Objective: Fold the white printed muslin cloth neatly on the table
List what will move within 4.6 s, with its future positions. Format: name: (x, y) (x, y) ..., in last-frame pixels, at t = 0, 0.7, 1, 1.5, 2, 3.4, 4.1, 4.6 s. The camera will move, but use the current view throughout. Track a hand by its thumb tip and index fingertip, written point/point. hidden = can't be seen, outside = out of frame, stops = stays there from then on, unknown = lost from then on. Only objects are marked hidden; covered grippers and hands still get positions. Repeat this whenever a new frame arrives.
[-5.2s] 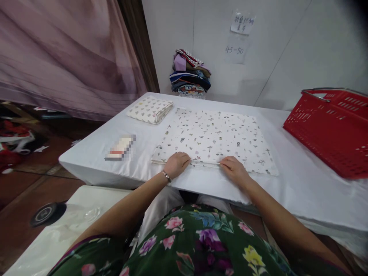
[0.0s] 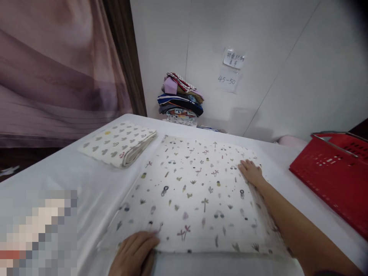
white printed muslin cloth: (195, 188) (212, 193) (215, 195) (212, 195) (212, 194) (214, 193) (213, 192) (214, 194)
left hand: (154, 249)/(160, 239) (162, 235)/(166, 229) (161, 236)/(166, 228) (165, 248)/(170, 237) (164, 247)/(167, 241) (158, 236)/(167, 228) (158, 239)/(166, 240) (165, 257)/(167, 247)
right hand: (240, 164)/(241, 161) (249, 257)/(239, 238) (252, 239)/(240, 226) (251, 244)/(240, 232) (250, 250)/(242, 244) (253, 246)/(245, 240) (255, 250)/(241, 242) (249, 253)/(240, 250)

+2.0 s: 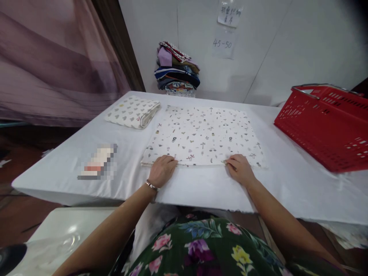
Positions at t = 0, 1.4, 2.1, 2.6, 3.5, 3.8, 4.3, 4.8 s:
left hand: (176, 164)/(177, 163) (171, 160)/(177, 158) (172, 162)/(177, 164) (177, 168)/(178, 166) (174, 157)/(174, 160) (172, 157)/(176, 155) (184, 164)/(180, 154) (180, 154)/(177, 155)
right hand: (229, 164)/(225, 163) (231, 161)/(227, 160) (232, 164)/(224, 162) (229, 166)/(223, 166) (230, 160)/(226, 161) (229, 159)/(225, 158) (228, 155)/(224, 154) (225, 152)/(221, 150)

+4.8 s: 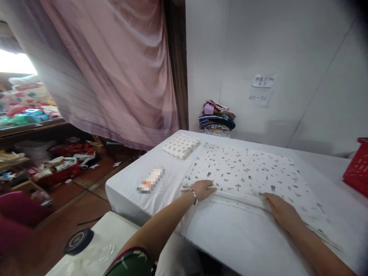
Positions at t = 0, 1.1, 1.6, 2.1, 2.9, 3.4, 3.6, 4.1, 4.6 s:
left hand: (215, 189)/(212, 189) (237, 200)/(235, 204) (237, 205)/(236, 208) (236, 199)/(236, 203) (227, 204)/(227, 204) (201, 198)/(203, 199) (187, 200)/(190, 199) (181, 191)/(181, 188) (180, 187)/(179, 188)
right hand: (268, 201)/(262, 197) (266, 196)/(261, 193) (264, 202)/(261, 202) (265, 206)/(260, 205) (264, 212)/(259, 208) (262, 216)/(259, 214) (262, 216)/(260, 215) (262, 217)/(258, 210) (263, 219)/(258, 214)

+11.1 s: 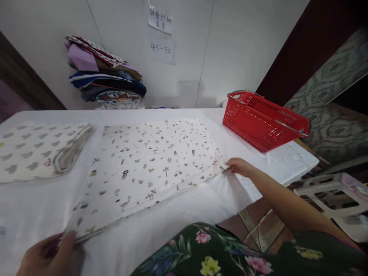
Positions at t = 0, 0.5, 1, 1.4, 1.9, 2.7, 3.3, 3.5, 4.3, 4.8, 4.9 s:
white printed muslin cloth: (156, 159) (156, 159) (156, 162) (149, 122) (153, 156) (149, 110) (156, 167) (157, 168) (161, 168) stops
right hand: (225, 164)/(228, 164) (228, 157)/(230, 153) (228, 165)/(230, 163) (235, 116)/(239, 115) (234, 142)/(233, 140) (236, 109)/(237, 106) (230, 171)/(229, 170) (228, 174)/(226, 175) (207, 184)/(199, 182) (207, 183)/(195, 178) (206, 182)/(194, 177)

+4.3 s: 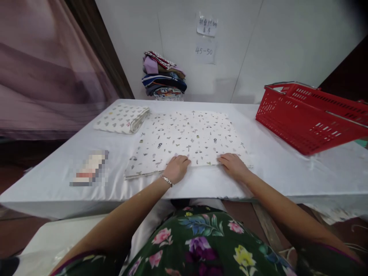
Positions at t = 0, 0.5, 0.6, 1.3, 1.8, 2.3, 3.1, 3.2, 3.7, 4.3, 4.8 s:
left hand: (186, 167)/(190, 164) (184, 161)/(190, 154) (184, 160)/(189, 152) (192, 163)/(195, 159) (194, 163)/(196, 166) (199, 162)/(199, 164) (197, 167)/(200, 168) (197, 167)/(200, 168) (197, 170)/(201, 171) (199, 167)/(201, 169) (187, 168)/(188, 170)
right hand: (224, 164)/(217, 161) (225, 163)/(213, 157) (223, 162)/(213, 155) (217, 159)/(213, 156) (218, 161)/(215, 162) (215, 165)/(212, 162) (217, 168)/(213, 167) (216, 168)/(211, 164) (212, 164)/(207, 162) (214, 166)/(209, 163) (214, 165)/(210, 163)

